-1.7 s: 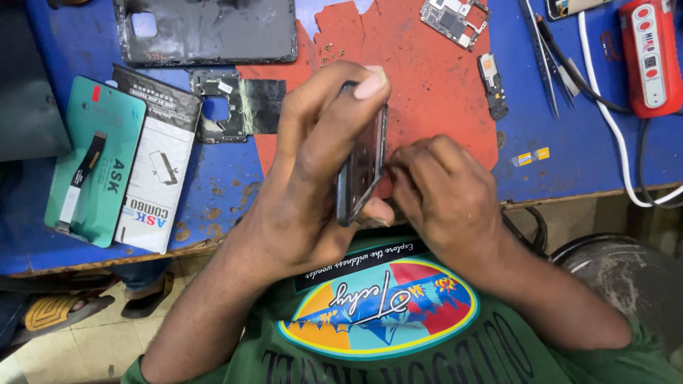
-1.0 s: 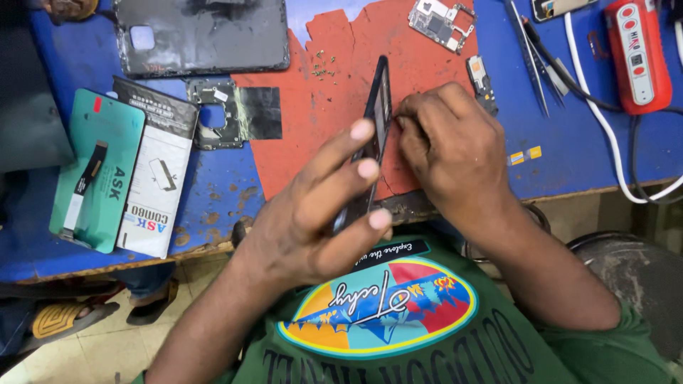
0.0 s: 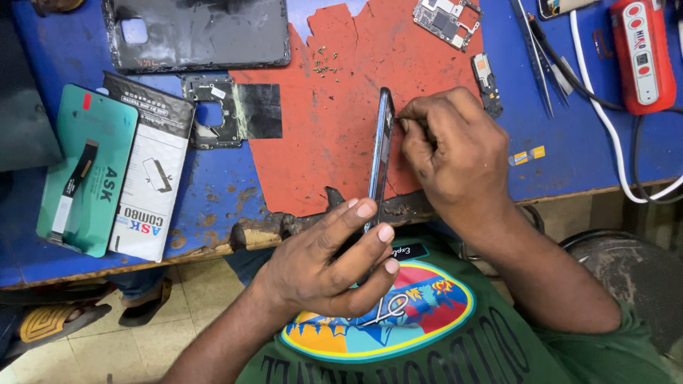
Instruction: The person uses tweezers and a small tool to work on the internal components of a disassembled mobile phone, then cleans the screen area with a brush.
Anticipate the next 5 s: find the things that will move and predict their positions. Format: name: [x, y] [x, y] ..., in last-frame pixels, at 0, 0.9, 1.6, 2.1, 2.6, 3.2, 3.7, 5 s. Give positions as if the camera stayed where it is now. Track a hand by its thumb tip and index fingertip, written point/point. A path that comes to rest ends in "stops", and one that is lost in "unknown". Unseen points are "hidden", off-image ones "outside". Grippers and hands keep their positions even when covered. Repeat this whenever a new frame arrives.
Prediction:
phone frame with blue edges: [379, 171] [378, 169] [383, 119] [377, 124] [378, 124] [379, 120] [379, 120] [372, 123]
small flat metal blade: [397, 117] [393, 126] [393, 116] [391, 130] hidden hidden hidden hidden
left hand: [382, 245]/[391, 258] [383, 251]/[390, 258] [386, 219]/[397, 218] [377, 217]/[385, 216] [375, 218]/[385, 216] [372, 217]/[378, 215] [377, 218]/[383, 214] [376, 218]/[370, 209]
right hand: [408, 122]/[411, 115] [406, 132]/[408, 125] [402, 120]/[408, 113] [400, 133]/[403, 125] [396, 158]/[400, 145] [415, 113]/[417, 107] [405, 89]/[408, 82] [406, 76]/[406, 70]

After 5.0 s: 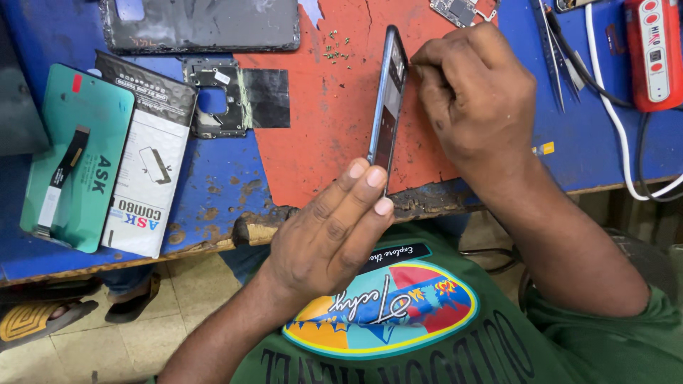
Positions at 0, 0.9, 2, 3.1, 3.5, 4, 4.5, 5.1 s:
phone frame with blue edges: [387, 112] [393, 114] [396, 115] [395, 115] [377, 124] [378, 118] [391, 116] [392, 102]
left hand: [386, 212]/[384, 203] [388, 216]/[397, 207] [382, 223]/[401, 210] [386, 220]/[397, 209] [388, 221]/[367, 193] [382, 218]/[373, 198] [384, 219]/[394, 208] [383, 213]/[400, 194]
right hand: [423, 65]/[426, 57] [422, 90]/[425, 86] [407, 156]/[409, 145] [431, 74]/[431, 69] [428, 66]/[425, 61] [414, 81]/[416, 69] [415, 106]/[421, 103] [411, 117]/[419, 114]

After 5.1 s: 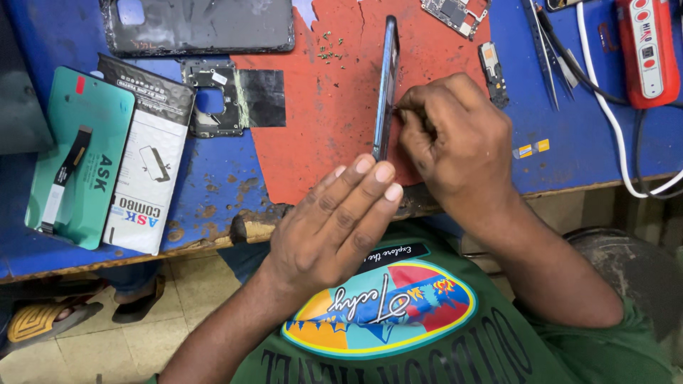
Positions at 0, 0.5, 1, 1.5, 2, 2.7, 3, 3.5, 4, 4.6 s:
phone frame with blue edges: [385, 98] [380, 97] [382, 96] [396, 91] [413, 92] [390, 85] [404, 87] stops
small flat metal blade: [394, 108] hidden hidden hidden hidden [405, 108] [406, 108] [408, 108] hidden hidden
left hand: [378, 208]/[394, 189] [378, 209]/[383, 186] [380, 210]/[381, 181] [373, 189]/[394, 151] [385, 196]/[406, 150] [399, 200]/[378, 113] [407, 205]/[401, 122] [406, 202]/[402, 121] [405, 203]/[406, 121] [404, 197]/[410, 123]
right hand: [405, 114]/[413, 110] [399, 134]/[402, 123] [396, 153]/[400, 142] [403, 124]/[410, 112] [399, 138]/[401, 118] [414, 112]/[420, 106] [419, 111]/[424, 104] [415, 110]/[424, 105] [416, 122]/[423, 111] [415, 135]/[419, 123]

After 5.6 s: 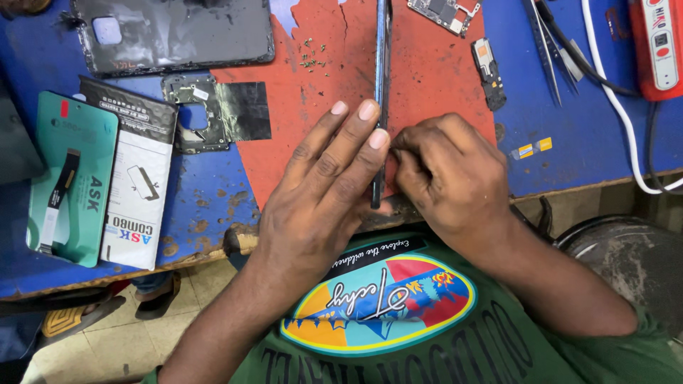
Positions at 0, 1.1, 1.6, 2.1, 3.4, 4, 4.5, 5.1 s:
phone frame with blue edges: [381, 94] [380, 96] [380, 94] [379, 94] [378, 93] [376, 98] [343, 114] [294, 146]
small flat metal blade: hidden hidden [391, 111] hidden hidden hidden [418, 145] [418, 145]
left hand: [379, 196]/[384, 134] [370, 185]/[381, 134] [367, 194]/[382, 130] [370, 196]/[382, 133] [366, 182]/[375, 131] [387, 207]/[355, 130] [288, 149]/[249, 91] [249, 155]/[237, 95]
right hand: [401, 154]/[403, 142] [395, 196]/[399, 186] [404, 116]/[412, 108] [402, 122]/[406, 112] [395, 171]/[397, 159] [427, 161]/[419, 148] [537, 52]/[545, 31] outside

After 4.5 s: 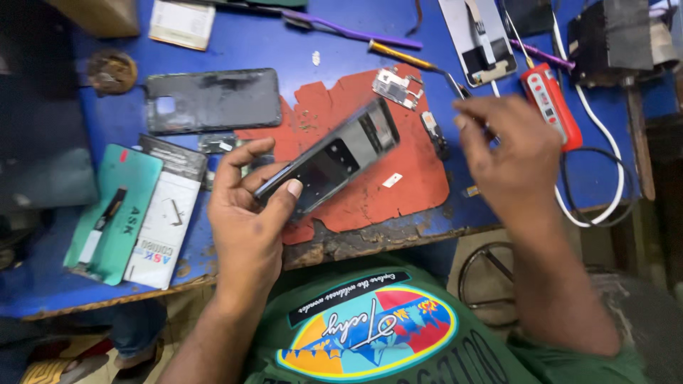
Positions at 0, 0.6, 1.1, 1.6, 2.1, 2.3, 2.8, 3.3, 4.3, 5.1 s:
phone frame with blue edges: [332, 160] [298, 180] [246, 182] [251, 173] [254, 161] [258, 163] [255, 161] [259, 167] [258, 181] [276, 211]
purple toothbrush: [350, 32] [333, 13] [318, 142] [349, 132] [376, 196] [372, 153] [373, 204] [343, 183] [360, 145] [313, 135]
left hand: [293, 184]/[268, 146] [266, 186]/[260, 148] [220, 185]/[215, 149] [224, 176]/[218, 138] [215, 163]/[205, 124] [222, 166]/[213, 128] [222, 169]/[211, 134] [232, 173]/[224, 138] [113, 188]/[215, 106] [281, 191]/[268, 126]
right hand: [454, 118]/[455, 106] [358, 20]/[356, 12] [340, 142]/[350, 146] [368, 136]/[376, 137] [392, 190]/[401, 187] [393, 145]/[405, 147] [388, 202]/[389, 194] [357, 191]/[362, 185] [341, 173]/[333, 162] [333, 154]/[333, 152]

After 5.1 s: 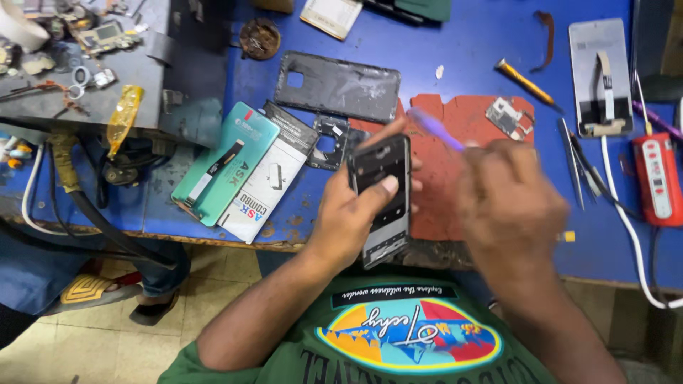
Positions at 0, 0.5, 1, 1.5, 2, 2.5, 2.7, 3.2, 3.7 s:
phone frame with blue edges: [382, 201] [393, 195] [391, 194] [384, 183] [386, 179] [390, 203] [386, 204] [349, 166] [347, 158]
purple toothbrush: [450, 142] [403, 173] [501, 131] [432, 163] [483, 183] [397, 168] [391, 173] [408, 267] [411, 255]
left hand: [396, 183]/[398, 124] [403, 177]/[406, 114] [406, 171]/[413, 107] [392, 159]/[392, 93] [394, 165]/[397, 85] [388, 163]/[410, 118] [328, 143]/[405, 117] [288, 103]/[360, 77] [273, 88]/[349, 55]
right hand: [453, 164]/[459, 162] [449, 179]/[462, 175] [505, 150]/[512, 141] [443, 187]/[447, 175] [494, 198]/[506, 192] [419, 184]/[419, 173] [407, 194]/[406, 180] [423, 273]/[420, 262] [423, 265]/[421, 251]

